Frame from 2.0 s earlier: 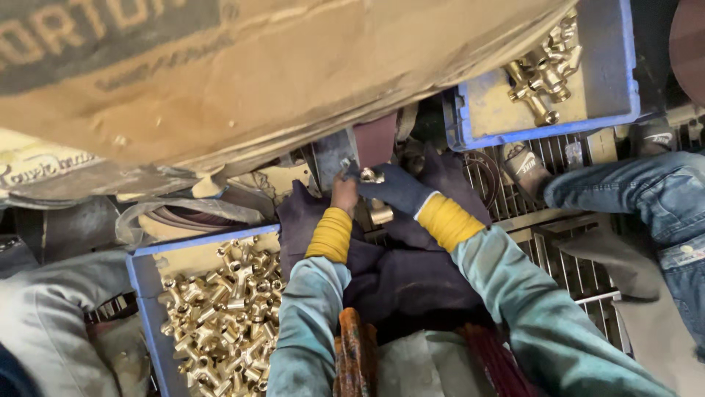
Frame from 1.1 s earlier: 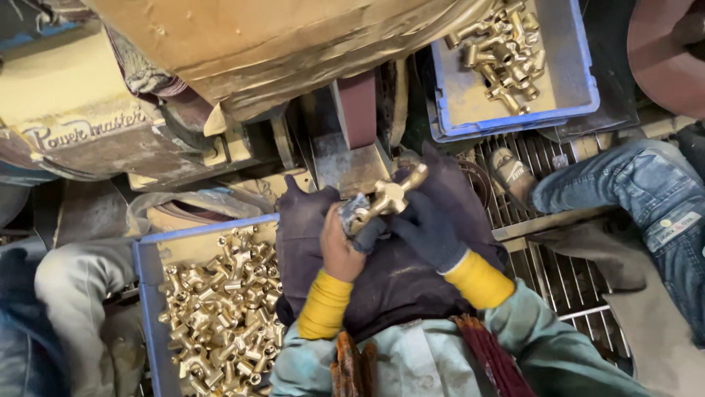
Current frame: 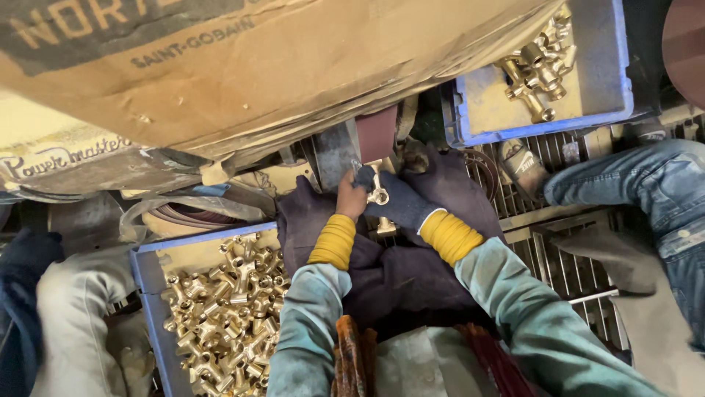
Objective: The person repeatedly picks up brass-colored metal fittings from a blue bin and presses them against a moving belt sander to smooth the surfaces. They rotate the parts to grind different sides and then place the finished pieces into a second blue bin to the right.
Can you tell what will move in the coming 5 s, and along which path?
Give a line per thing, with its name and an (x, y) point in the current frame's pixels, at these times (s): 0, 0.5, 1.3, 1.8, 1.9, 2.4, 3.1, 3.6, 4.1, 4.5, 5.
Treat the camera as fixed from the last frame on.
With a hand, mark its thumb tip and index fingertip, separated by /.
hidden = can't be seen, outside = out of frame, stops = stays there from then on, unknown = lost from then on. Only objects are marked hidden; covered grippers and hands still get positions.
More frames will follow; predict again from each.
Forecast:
brass faucet fitting: (379, 195) (371, 202) (380, 187) (377, 196) (377, 197) (377, 184) (416, 275) (385, 228) (379, 187) (377, 184) (384, 200)
left hand: (364, 182)/(368, 170) (356, 189)/(357, 182) (361, 181)/(361, 171) (363, 180)/(362, 171) (363, 180)/(360, 171) (359, 175)/(357, 167) (388, 249)/(386, 223) (364, 213)/(363, 191) (360, 179)/(361, 163) (359, 171)/(358, 159) (366, 182)/(369, 168)
right hand: (362, 208)/(356, 179) (362, 219)/(372, 189) (366, 190)/(359, 182) (365, 215)/(374, 186) (365, 214)/(376, 186) (362, 188)/(358, 181) (395, 278)/(394, 237) (373, 248)/(371, 212) (369, 195)/(369, 176) (365, 193)/(366, 172) (370, 213)/(365, 183)

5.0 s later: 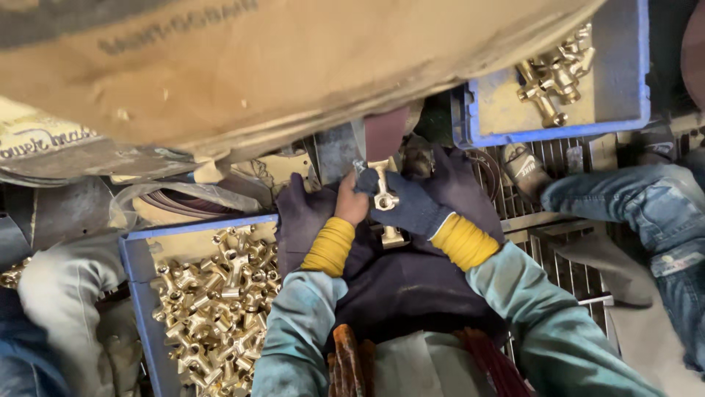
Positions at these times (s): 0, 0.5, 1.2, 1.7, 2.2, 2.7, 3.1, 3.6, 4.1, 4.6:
brass faucet fitting: (386, 200) (382, 184) (408, 297) (424, 228) (409, 151) (403, 135) (410, 151) (413, 168) (447, 236) (424, 179)
left hand: (368, 181)/(371, 167) (362, 172)/(366, 159) (375, 272)/(381, 240) (382, 242)/(377, 210) (382, 185)/(382, 171) (384, 169)/(385, 167) (379, 172)/(379, 167) (379, 184)/(379, 177) (395, 262)/(393, 240) (385, 207)/(380, 184)
right hand: (372, 213)/(368, 181) (372, 194)/(370, 171) (411, 297)/(398, 260) (420, 235)/(413, 222) (415, 154)/(406, 139) (402, 129)/(396, 126) (392, 168)/(403, 149) (405, 181)/(400, 172) (491, 211)/(460, 225) (425, 195)/(421, 170)

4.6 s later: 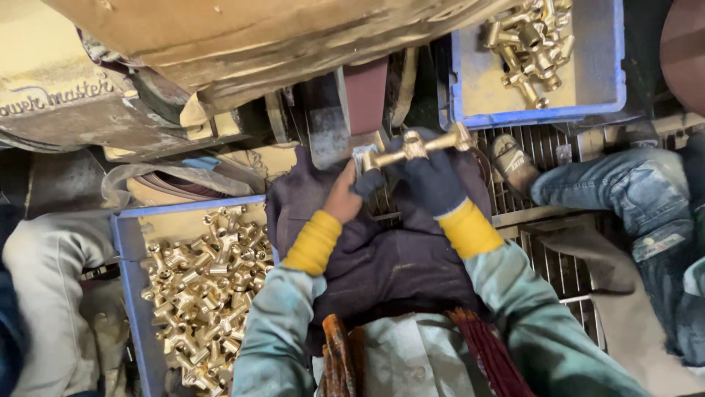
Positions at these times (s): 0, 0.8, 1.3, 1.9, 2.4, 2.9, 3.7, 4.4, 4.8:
brass faucet fitting: (414, 147) (404, 113) (405, 122) (411, 213) (424, 190) (401, 106) (409, 119) (426, 186) (429, 190)
left hand: (376, 175)/(372, 153) (375, 139)/(377, 143) (374, 141)/(375, 143) (375, 233)/(372, 200) (375, 198)/(376, 172) (377, 139)/(380, 138) (375, 140)/(377, 137) (375, 211)/(370, 175) (387, 220)/(374, 182)
right hand: (414, 161)/(411, 137) (408, 112)/(402, 112) (411, 118)/(396, 122) (411, 208)/(404, 183) (425, 206)/(427, 184) (400, 108)/(396, 97) (408, 121)/(400, 121) (410, 208)/(416, 155) (457, 169)/(435, 144)

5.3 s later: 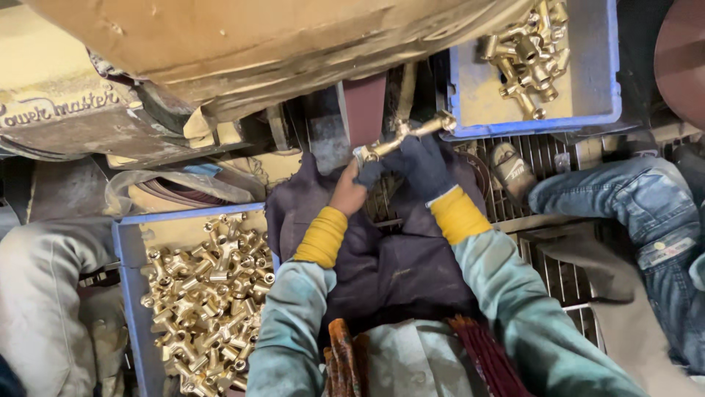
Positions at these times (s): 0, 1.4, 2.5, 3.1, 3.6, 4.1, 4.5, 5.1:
brass faucet fitting: hidden hidden (560, 47) (588, 46) (399, 269) (374, 220) (372, 184) (365, 189)
left hand: (374, 168)/(374, 154) (369, 156)/(372, 159) (227, 265)/(222, 263) (258, 221)/(240, 219) (388, 250)/(385, 218) (357, 206)/(355, 184) (362, 163)/(363, 158) (356, 166)/(355, 157)
right hand: (408, 139)/(402, 127) (404, 146)/(389, 145) (527, 51)/(561, 18) (572, 50)/(595, 27) (401, 280)/(381, 250) (359, 235)/(365, 203) (354, 198)/(361, 177) (353, 197)/(361, 177)

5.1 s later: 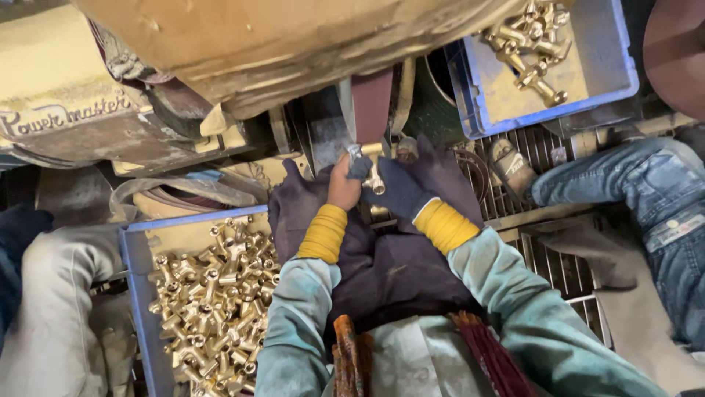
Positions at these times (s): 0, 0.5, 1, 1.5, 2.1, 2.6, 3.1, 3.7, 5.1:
brass faucet fitting: (374, 182) (382, 164) (382, 172) (374, 164) (375, 187) (390, 236) (375, 179) (379, 164) (400, 203)
left hand: (366, 159)/(364, 151) (365, 159)/(366, 148) (370, 153)/(370, 147) (356, 161)/(356, 147) (361, 168)/(359, 160) (381, 213)/(374, 193) (357, 161)/(361, 151) (361, 155)/(363, 142) (353, 224)/(353, 202)
right hand: (363, 191)/(371, 171) (369, 167)/(362, 155) (367, 184)/(367, 160) (361, 168)/(356, 158) (367, 207)/(360, 183) (380, 255)/(373, 209) (364, 195)/(359, 163) (366, 175)/(364, 155) (375, 221)/(394, 181)

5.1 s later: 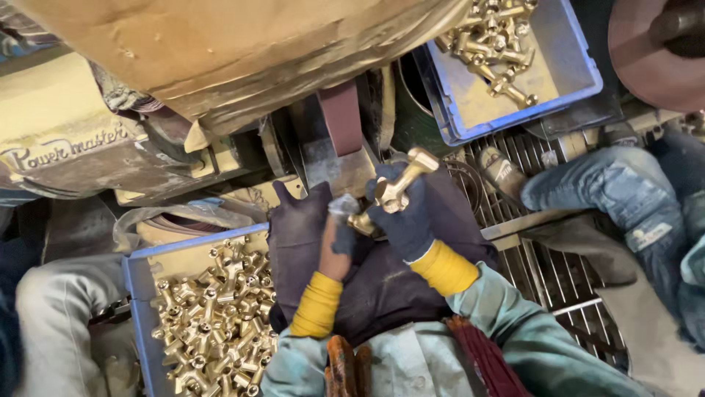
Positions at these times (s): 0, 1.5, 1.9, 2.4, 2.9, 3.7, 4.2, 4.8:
brass faucet fitting: (391, 194) (369, 181) (369, 180) (376, 171) (371, 178) (371, 183) (391, 240) (367, 190)
left hand: (349, 219)/(349, 199) (352, 172)/(355, 154) (359, 161)/(359, 159) (359, 172)/(361, 164) (358, 160)/(357, 153) (358, 169)/(359, 161) (367, 214)/(367, 195) (353, 172)/(354, 164)
right hand: (369, 212)/(384, 174) (358, 194)/(362, 172) (358, 196)/(365, 173) (359, 170)/(355, 171) (359, 193)/(364, 171) (357, 196)/(360, 177) (379, 248)/(376, 209) (355, 204)/(353, 171)

